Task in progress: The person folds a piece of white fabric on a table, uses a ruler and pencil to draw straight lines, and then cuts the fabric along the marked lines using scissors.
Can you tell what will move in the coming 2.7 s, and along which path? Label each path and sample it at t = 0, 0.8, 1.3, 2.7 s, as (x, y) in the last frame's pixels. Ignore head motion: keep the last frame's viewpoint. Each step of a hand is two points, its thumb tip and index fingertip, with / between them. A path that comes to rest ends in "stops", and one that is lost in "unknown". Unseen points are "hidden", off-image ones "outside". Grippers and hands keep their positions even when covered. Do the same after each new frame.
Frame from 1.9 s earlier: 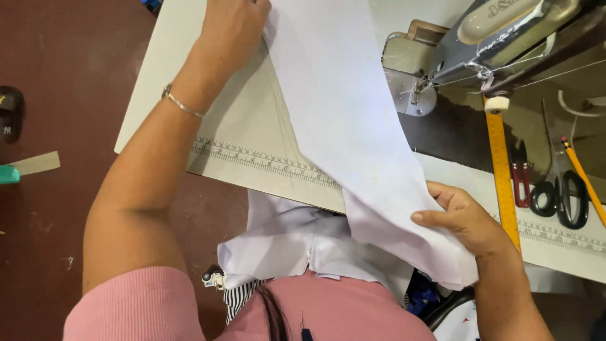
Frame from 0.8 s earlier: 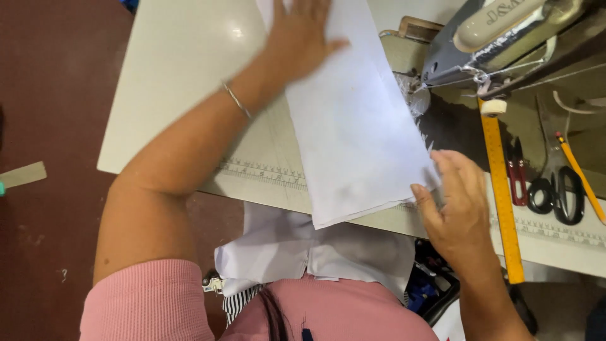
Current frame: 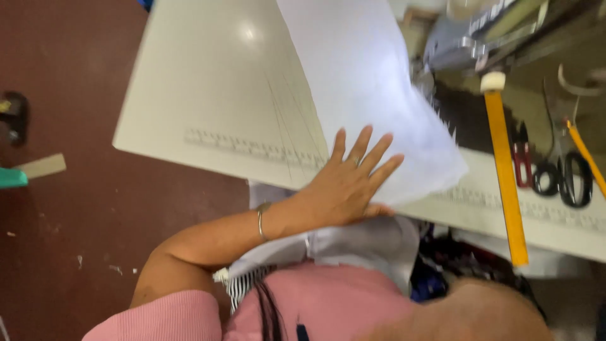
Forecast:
white fabric piece: (365, 85) (378, 134) (370, 114) (319, 177)
left hand: (391, 216)/(399, 159) (351, 215)/(360, 218) (345, 219)/(342, 232) outside
right hand: (417, 304)/(409, 249) (397, 202)/(401, 181) (507, 223)/(520, 204) (442, 248)/(409, 235)

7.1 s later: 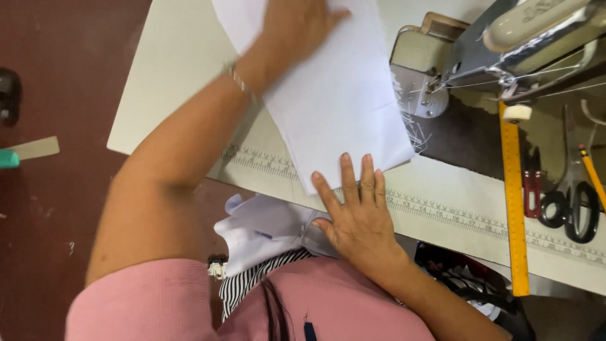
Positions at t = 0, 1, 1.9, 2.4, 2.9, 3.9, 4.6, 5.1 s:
white fabric piece: (327, 81) (335, 70) (351, 86) (289, 71) (277, 128) (316, 106) (322, 111) (322, 117)
yellow ruler: (514, 197) (514, 197) (510, 174) (520, 185) (517, 188) (401, 210) (369, 131) (354, 96)
right hand: (310, 219)/(315, 174) (544, 250)/(554, 237) (501, 245)/(520, 231) (498, 253)/(516, 233) (493, 254)/(514, 234) (407, 275)/(408, 232) (368, 200)/(372, 179) (507, 194)/(504, 180)

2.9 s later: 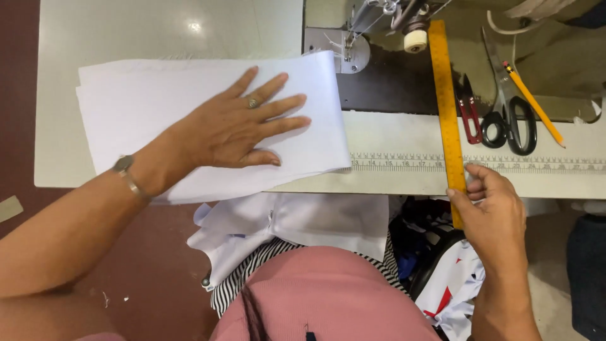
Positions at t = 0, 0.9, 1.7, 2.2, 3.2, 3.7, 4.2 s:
white fabric piece: (213, 128) (255, 97) (253, 99) (255, 105) stops
yellow ruler: (448, 123) (341, 174) (301, 106) (283, 76) hidden hidden (284, 77)
yellow pencil: (534, 104) (534, 104) (534, 104) (534, 104) (535, 124) (496, 130) (409, 142)
left hand: (278, 161)/(305, 123) (256, 10)/outside unknown
right hand: (452, 193)/(467, 168) (373, 235)/(366, 194) (316, 174)/(314, 152) (446, 132)/(440, 119) (541, 114)/(526, 110) unknown

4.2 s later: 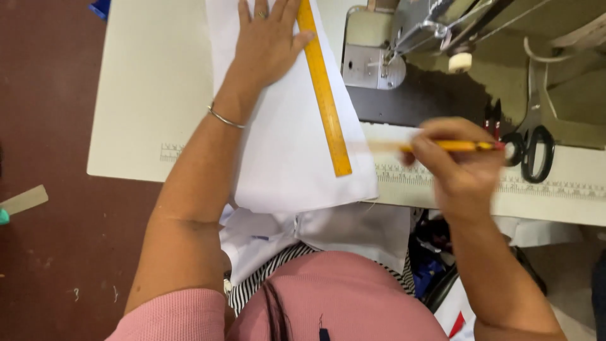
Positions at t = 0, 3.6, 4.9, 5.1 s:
yellow ruler: (322, 83) hidden hidden (322, 106)
yellow pencil: (445, 146) (365, 109) (439, 235) (469, 188)
right hand: (416, 141)/(416, 137) (358, 106)/(366, 125) (434, 229)/(419, 224) (474, 203)/(463, 173)

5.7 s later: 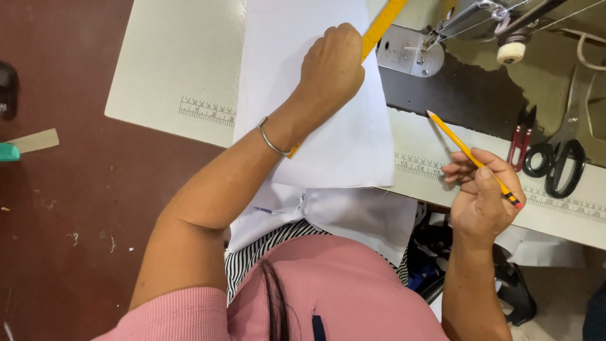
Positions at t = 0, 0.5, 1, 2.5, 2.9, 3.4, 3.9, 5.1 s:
yellow ruler: (350, 68) (266, 94) (255, 101) (259, 101) (260, 102) (262, 101) outside outside
yellow pencil: (474, 159) (473, 158) (472, 155) (312, 136) (309, 135) (371, 136) (407, 176) (360, 58)
left hand: (334, 63)/(346, 60) (269, 89)/(281, 90) (263, 96)/(279, 93) (268, 95)/(280, 99) (269, 95)/(282, 97) (268, 93)/(281, 95) outside outside
right hand: (482, 171)/(473, 154) (482, 168)/(472, 154) (481, 166)/(471, 153) (280, 124)/(277, 120) (276, 121)/(274, 118) (329, 125)/(322, 124) (382, 154)/(376, 141) (320, 45)/(317, 38)

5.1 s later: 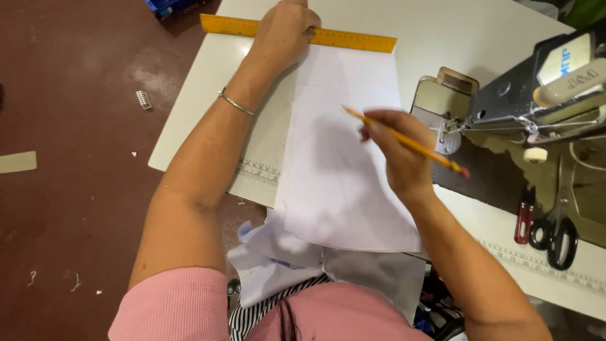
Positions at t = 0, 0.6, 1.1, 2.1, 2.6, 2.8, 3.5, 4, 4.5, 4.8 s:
yellow ruler: (298, 34) (300, 33) (301, 33) (301, 31) (300, 32) (300, 32) (307, 78) (313, 115) (301, 111) (301, 110)
yellow pencil: (406, 141) (354, 55) (359, 53) (366, 53) (351, 53) (348, 53) (401, 160) (470, 266) (466, 263) (468, 261)
left hand: (296, 34)/(295, 39) (313, 23)/(316, 29) (312, 22)/(316, 29) (310, 23)/(313, 32) (312, 27)/(304, 41) (311, 26)/(308, 40) unknown
right hand: (371, 125)/(367, 119) (329, 49)/(322, 44) (334, 47)/(327, 41) (341, 46)/(332, 42) (325, 48)/(317, 48) (323, 48)/(316, 47) (362, 146)/(354, 140) (441, 238)/(439, 227) stops

